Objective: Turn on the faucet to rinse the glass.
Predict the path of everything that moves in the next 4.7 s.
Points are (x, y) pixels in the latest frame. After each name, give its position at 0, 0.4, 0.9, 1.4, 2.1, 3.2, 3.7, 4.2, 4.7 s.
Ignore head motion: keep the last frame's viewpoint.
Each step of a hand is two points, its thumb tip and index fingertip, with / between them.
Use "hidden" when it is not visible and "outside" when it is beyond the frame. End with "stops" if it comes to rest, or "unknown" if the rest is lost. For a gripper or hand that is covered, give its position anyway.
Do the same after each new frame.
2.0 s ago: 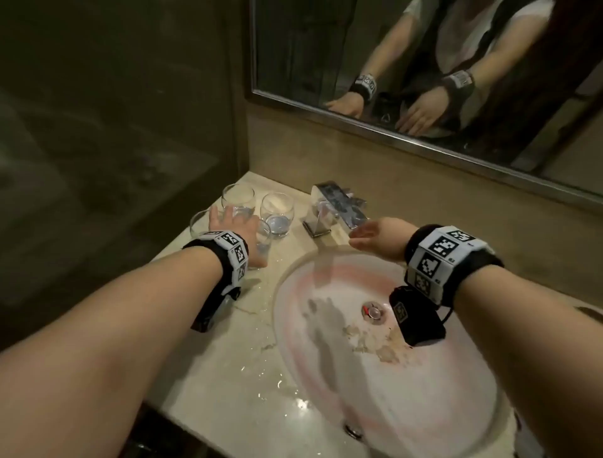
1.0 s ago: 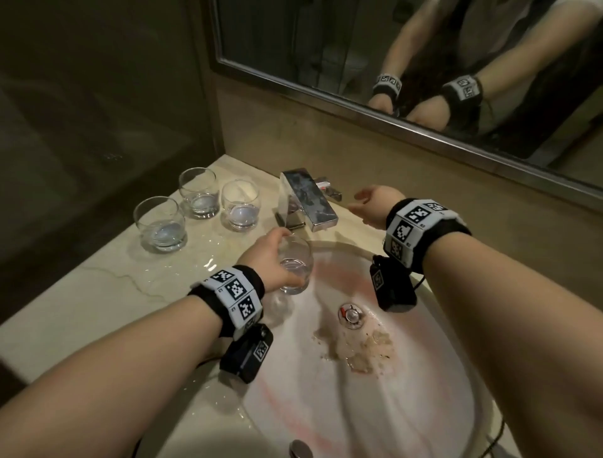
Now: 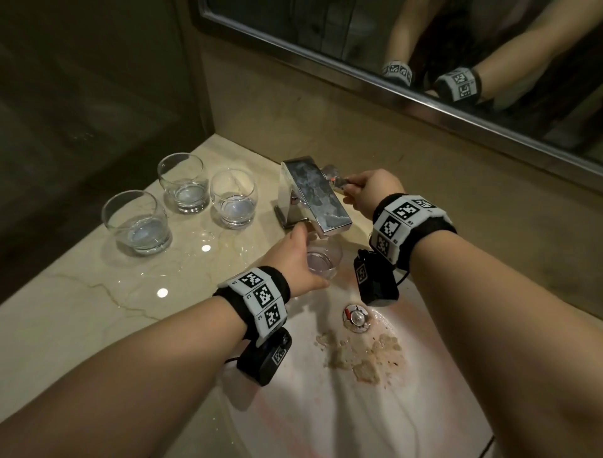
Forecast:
clear drinking glass: (323, 256) (326, 254) (324, 251) (324, 247) (341, 273) (323, 259) (333, 262) (357, 285) (333, 265)
left hand: (331, 280)/(311, 232) (333, 279)/(314, 227) (336, 278)/(312, 224) (335, 270)/(310, 224) (331, 284)/(309, 238) (311, 275)/(292, 240) (319, 270)/(301, 236) (308, 286)/(295, 257) (309, 271)/(300, 247)
right hand: (344, 185)/(344, 183) (346, 184)/(345, 182) (347, 236)/(361, 183) (311, 281)/(329, 231) (360, 303)/(350, 246) (312, 285)/(334, 233) (322, 289)/(339, 234) (370, 306)/(353, 257) (327, 293)/(344, 238)

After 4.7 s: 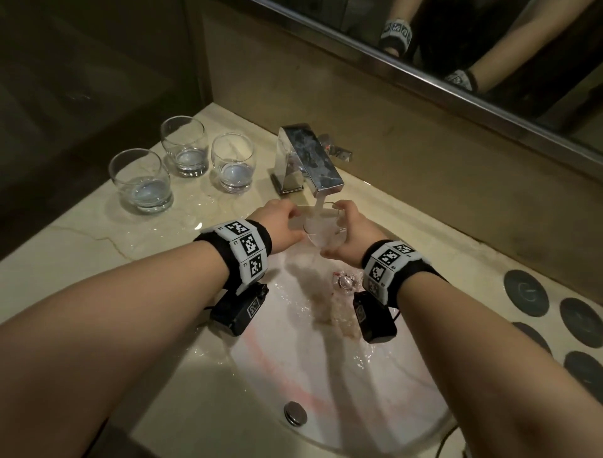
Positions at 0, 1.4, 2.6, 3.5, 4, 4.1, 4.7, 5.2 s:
clear drinking glass: (325, 228) (349, 244) (321, 219) (314, 218) (316, 216) (313, 215) (312, 216) (317, 221)
left hand: (303, 231)/(295, 210) (306, 241)/(299, 227) (321, 220)/(321, 212) (311, 228)/(312, 215) (307, 223)/(311, 211) (307, 226)/(309, 211) (307, 221)/(314, 206) (316, 216)/(322, 208)
right hand: (319, 251)/(336, 203) (362, 264)/(347, 222) (326, 206)/(331, 204) (320, 192)/(318, 210) (318, 208)/(321, 202) (320, 205)/(322, 203) (315, 210)/(320, 201) (329, 193)/(323, 212)

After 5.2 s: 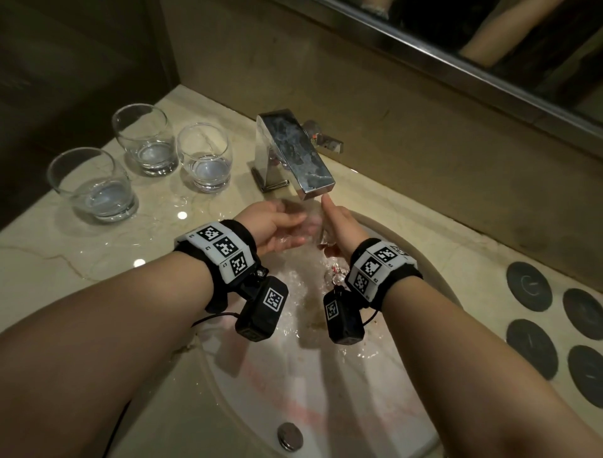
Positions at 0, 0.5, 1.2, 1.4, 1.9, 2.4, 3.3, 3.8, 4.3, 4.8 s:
clear drinking glass: (306, 223) (307, 219) (307, 218) (301, 220) (303, 220) (299, 220) (302, 217) (314, 228) (312, 224) (352, 260)
left hand: (305, 219)/(312, 209) (297, 207)/(302, 198) (293, 214)/(300, 209) (295, 215)/(302, 208) (288, 209)/(297, 211) (280, 209)/(296, 212) (280, 218)/(288, 230) (304, 230)/(282, 199) (305, 243)/(283, 213) (316, 256)/(305, 247)
right hand: (319, 191)/(313, 210) (312, 207)/(318, 200) (304, 222)/(312, 200) (311, 202)/(313, 206) (300, 217)/(308, 204) (300, 220)/(310, 207) (285, 232)/(306, 191) (304, 258)/(324, 215) (314, 253)/(323, 199) (354, 262)/(323, 221)

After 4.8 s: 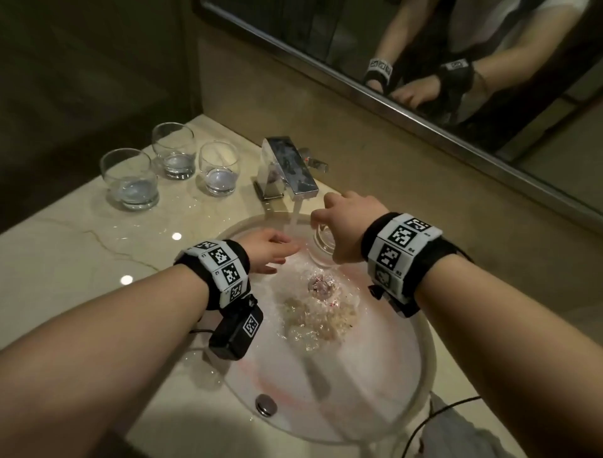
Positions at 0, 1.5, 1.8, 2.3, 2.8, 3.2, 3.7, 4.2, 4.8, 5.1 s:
clear drinking glass: (326, 243) (54, 194) (65, 195) (78, 207) stops
clear drinking glass: (130, 179) (134, 175) (139, 175) (182, 197) (294, 238) (298, 226) (298, 230) (303, 239) (298, 231) (303, 225)
left hand: (300, 246)/(292, 242) (65, 214)/(80, 213) (69, 209)/(87, 212) (115, 189)/(121, 172) (243, 233)/(246, 222) (257, 226)/(260, 212) (271, 230)/(274, 213) (283, 244)/(282, 240) (289, 220)/(297, 223) (284, 214)/(290, 214)
right hand: (329, 248)/(307, 217) (120, 194)/(166, 149) (117, 196)/(154, 159) (165, 220)/(192, 177) (277, 250)/(305, 216) (285, 246)/(308, 211) (287, 247)/(307, 211) (320, 253)/(296, 212) (284, 253)/(303, 205) (299, 231)/(309, 209)

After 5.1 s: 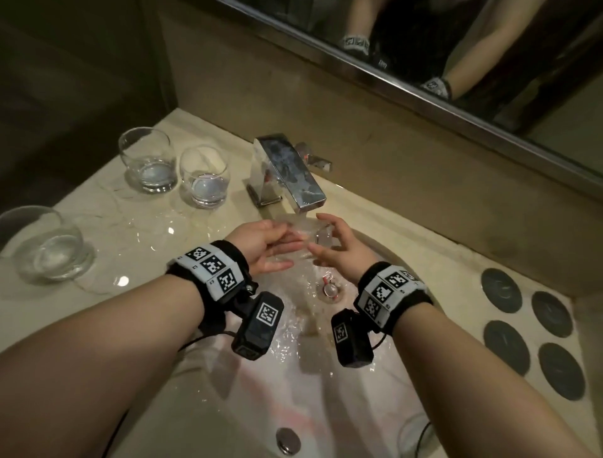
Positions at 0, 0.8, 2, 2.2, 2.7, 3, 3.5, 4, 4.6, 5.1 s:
clear drinking glass: (309, 236) (305, 235) (330, 262) (329, 254) (303, 237) (303, 232) (296, 233) (314, 249) (312, 249) (309, 232)
left hand: (286, 226)/(294, 226) (301, 248)/(290, 219) (295, 251)/(284, 245) (284, 246)/(275, 239) (275, 237)/(266, 228) (278, 239)/(268, 225) (276, 242)/(267, 225) (281, 248)/(272, 235) (308, 246)/(308, 243) (292, 228)/(297, 228)
right hand: (306, 245)/(314, 215) (291, 260)/(317, 220) (342, 282)/(334, 230) (323, 287)/(340, 237) (297, 264)/(319, 220) (296, 260)/(318, 213) (290, 261)/(308, 214) (317, 275)/(316, 224) (307, 274)/(307, 217) (307, 242)/(312, 217)

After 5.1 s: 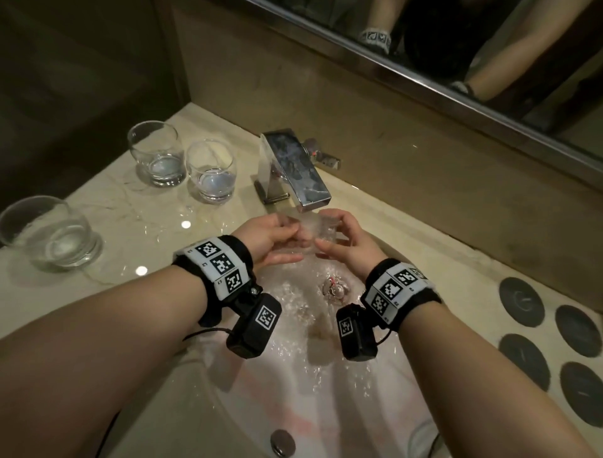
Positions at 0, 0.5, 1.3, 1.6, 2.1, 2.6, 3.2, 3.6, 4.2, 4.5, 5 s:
left hand: (297, 227)/(302, 226) (305, 243)/(305, 232) (299, 238)/(298, 225) (293, 241)/(292, 230) (298, 242)/(297, 230) (298, 240)/(299, 227) (297, 235)/(296, 226) (301, 233)/(300, 225) (299, 230)/(301, 223) (287, 223)/(289, 225) (278, 229)/(277, 241)
right hand: (312, 242)/(318, 216) (322, 207)/(315, 220) (320, 203)/(310, 224) (303, 239)/(311, 218) (326, 203)/(306, 236) (307, 236)/(315, 215) (306, 248)/(315, 216) (316, 213)/(307, 231) (308, 224)/(318, 222) (296, 238)/(315, 218) (286, 244)/(309, 208)

